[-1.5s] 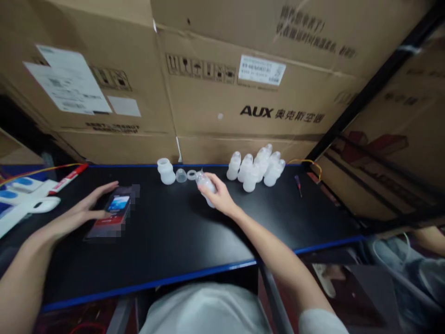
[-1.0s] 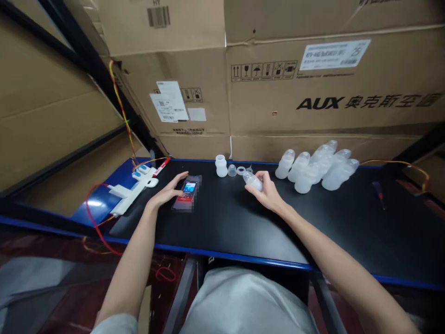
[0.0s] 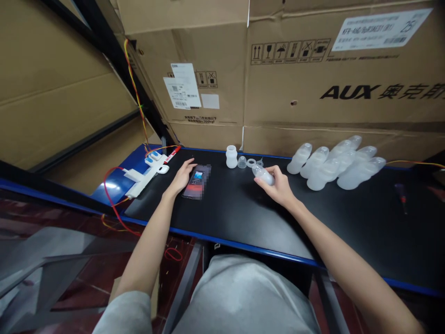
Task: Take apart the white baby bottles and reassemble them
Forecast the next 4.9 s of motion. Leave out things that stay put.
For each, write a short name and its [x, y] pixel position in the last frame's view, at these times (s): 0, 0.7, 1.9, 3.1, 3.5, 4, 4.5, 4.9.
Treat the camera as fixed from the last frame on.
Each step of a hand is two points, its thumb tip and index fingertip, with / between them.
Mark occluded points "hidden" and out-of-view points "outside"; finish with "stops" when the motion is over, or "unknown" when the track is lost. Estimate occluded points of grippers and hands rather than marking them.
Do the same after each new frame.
white baby bottle body: [266, 178] [275, 172] [263, 174] [281, 168] [279, 168] [234, 164] [223, 150] [223, 150]
clear dome bottle cap: [257, 170] [256, 174] [247, 174] [245, 171] [240, 163] [216, 150] stops
white screw ring: [261, 173] [260, 178] hidden [246, 174] [243, 165] [222, 150] [224, 151] [223, 148]
left hand: [194, 167]/[195, 160] [241, 167]/[242, 155] [253, 168]/[242, 183] [246, 174]/[243, 169] [241, 163]/[237, 155] [219, 151]/[214, 146] [224, 154]/[218, 148] [225, 154]/[218, 145]
right hand: [256, 179]/[265, 174] [261, 180]/[260, 177] [263, 180]/[253, 167] [264, 175]/[274, 160] [265, 177]/[272, 163] [229, 176]/[234, 166] [237, 169]/[239, 154] [234, 158]/[236, 149]

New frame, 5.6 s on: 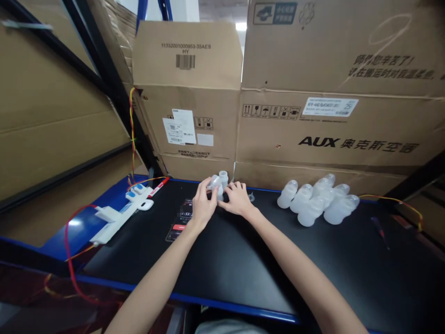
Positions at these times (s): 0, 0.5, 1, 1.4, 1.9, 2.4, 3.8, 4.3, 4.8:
clear dome bottle cap: [211, 185] [212, 184] [211, 184] [210, 184] [214, 187] [235, 202] [245, 209] [243, 223] [240, 222]
white screw ring: [216, 181] [217, 181] [215, 181] [214, 181] [219, 183] [240, 203] [252, 210] [245, 224] [242, 223]
left hand: [217, 189]/[213, 180] [217, 190]/[212, 180] [215, 188]/[210, 180] [215, 188]/[209, 181] [218, 190]/[213, 183] [238, 207]/[237, 199] [248, 215]/[248, 202] [243, 226]/[248, 217] [241, 225]/[239, 227]
right hand: [219, 202]/[225, 195] [223, 197]/[229, 191] [233, 190]/[235, 186] [236, 190]/[236, 182] [245, 194]/[244, 193] [250, 196]/[252, 189] [254, 219]/[250, 212] [246, 230]/[240, 229] [244, 228]/[239, 232]

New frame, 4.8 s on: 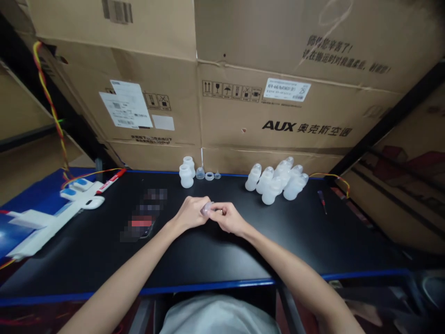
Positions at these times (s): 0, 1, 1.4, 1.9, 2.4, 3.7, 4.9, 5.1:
clear dome bottle cap: [206, 209] [208, 204] [209, 207] [212, 210] [213, 207] [208, 203] [194, 195] [203, 198]
white screw ring: [208, 210] hidden hidden hidden hidden [210, 204] [228, 195] [227, 197]
left hand: [208, 212]/[206, 213] [212, 207]/[213, 196] [209, 211]/[211, 207] [213, 211]/[216, 207] [210, 208]/[215, 202] [210, 209]/[213, 199] [203, 201]/[197, 197] [207, 203]/[205, 195]
right hand: [206, 214]/[205, 219] [213, 208]/[211, 210] [214, 213]/[211, 213] [215, 211]/[216, 213] [216, 208]/[218, 204] [218, 207]/[213, 206] [234, 202]/[233, 201] [229, 203]/[230, 202]

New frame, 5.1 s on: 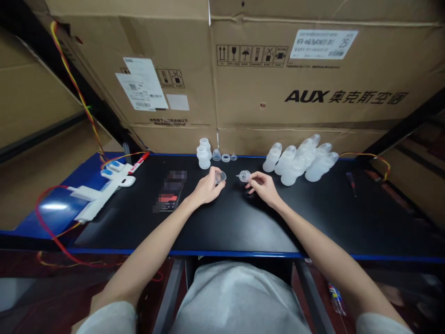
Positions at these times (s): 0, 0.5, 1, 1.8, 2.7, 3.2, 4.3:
clear dome bottle cap: [220, 177] [220, 175] [221, 173] [213, 164] [213, 161] stops
white screw ring: [245, 176] [243, 178] [239, 183] [240, 181] [238, 183] stops
clear silicone nipple: [239, 175] [237, 179] [234, 183] [234, 180] [232, 182] [229, 184] [234, 183]
left hand: [225, 182]/[222, 175] [226, 181]/[218, 171] [221, 180]/[215, 162] [223, 177]/[219, 169] [217, 175]/[215, 167] [216, 174]/[216, 167] [234, 186]/[237, 183]
right hand: [247, 182]/[247, 182] [245, 185]/[245, 184] [243, 188]/[242, 189] [243, 186]/[242, 188] [240, 188]/[239, 189] [239, 190]/[238, 191] [236, 188]/[237, 189]

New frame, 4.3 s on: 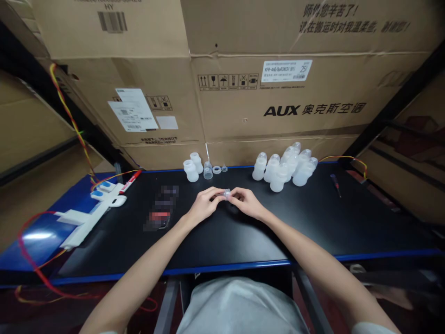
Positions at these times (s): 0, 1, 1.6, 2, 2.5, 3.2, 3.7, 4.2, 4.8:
white screw ring: [227, 194] [234, 196] [230, 193] [216, 175] stops
clear silicone nipple: [224, 194] [213, 193] [216, 196] [216, 196] [211, 191] [222, 173] stops
white baby bottle body: [259, 171] [259, 171] [259, 171] [259, 171] [259, 171] [259, 171] [257, 171] [255, 171] [218, 198]
clear dome bottle cap: [262, 157] [262, 157] [262, 157] [262, 157] [262, 157] [262, 157] [262, 157] [257, 161] [230, 189]
white screw ring: [261, 161] [261, 161] [261, 161] [261, 161] [261, 161] [261, 161] hidden hidden [226, 192]
left hand: [224, 197]/[227, 193] [215, 198]/[218, 190] [218, 198]/[219, 195] [218, 198]/[219, 195] [217, 197]/[215, 190] [220, 197]/[218, 190] [219, 197]/[219, 193] [217, 197]/[218, 193] [227, 201]/[227, 188]
right hand: [226, 198]/[228, 199] [235, 184]/[240, 185] [230, 199]/[232, 187] [220, 180]/[219, 174] [214, 191]/[214, 188] [225, 171]/[224, 172] [240, 163]/[236, 159] [253, 163]/[251, 159] [223, 196]/[227, 187]

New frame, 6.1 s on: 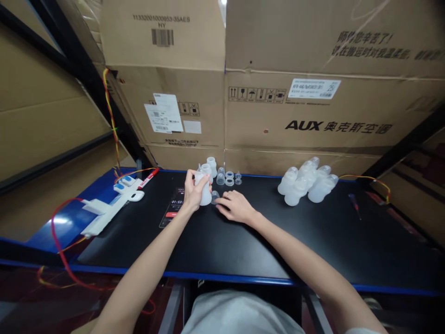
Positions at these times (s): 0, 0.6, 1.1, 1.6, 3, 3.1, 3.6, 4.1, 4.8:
white baby bottle body: [204, 192] [202, 189] [215, 189] [221, 192] [204, 182] [206, 183] stops
clear dome bottle cap: [215, 197] [217, 185] stops
white screw ring: [202, 177] [200, 176] [220, 184] [228, 192] [239, 184] [239, 182] [235, 192] [233, 195] [232, 191]
clear silicone nipple: [200, 168] [199, 167] [224, 182] hidden [238, 178] [239, 176] [235, 189] [233, 193] [240, 185]
left hand: [210, 173]/[199, 177] [209, 176]/[197, 176] [218, 190]/[216, 182] [225, 196]/[223, 187] [205, 180]/[200, 177] [206, 182]/[201, 178] [221, 190]/[217, 181] [232, 200]/[232, 191] [232, 199]/[232, 194]
right hand: [218, 204]/[216, 200] [218, 202]/[216, 191] [225, 189]/[224, 187] [231, 188]/[232, 195] [242, 186]/[240, 182] [242, 186]/[240, 182] [238, 195]/[236, 192] [237, 191]/[235, 193] [242, 187]/[243, 182]

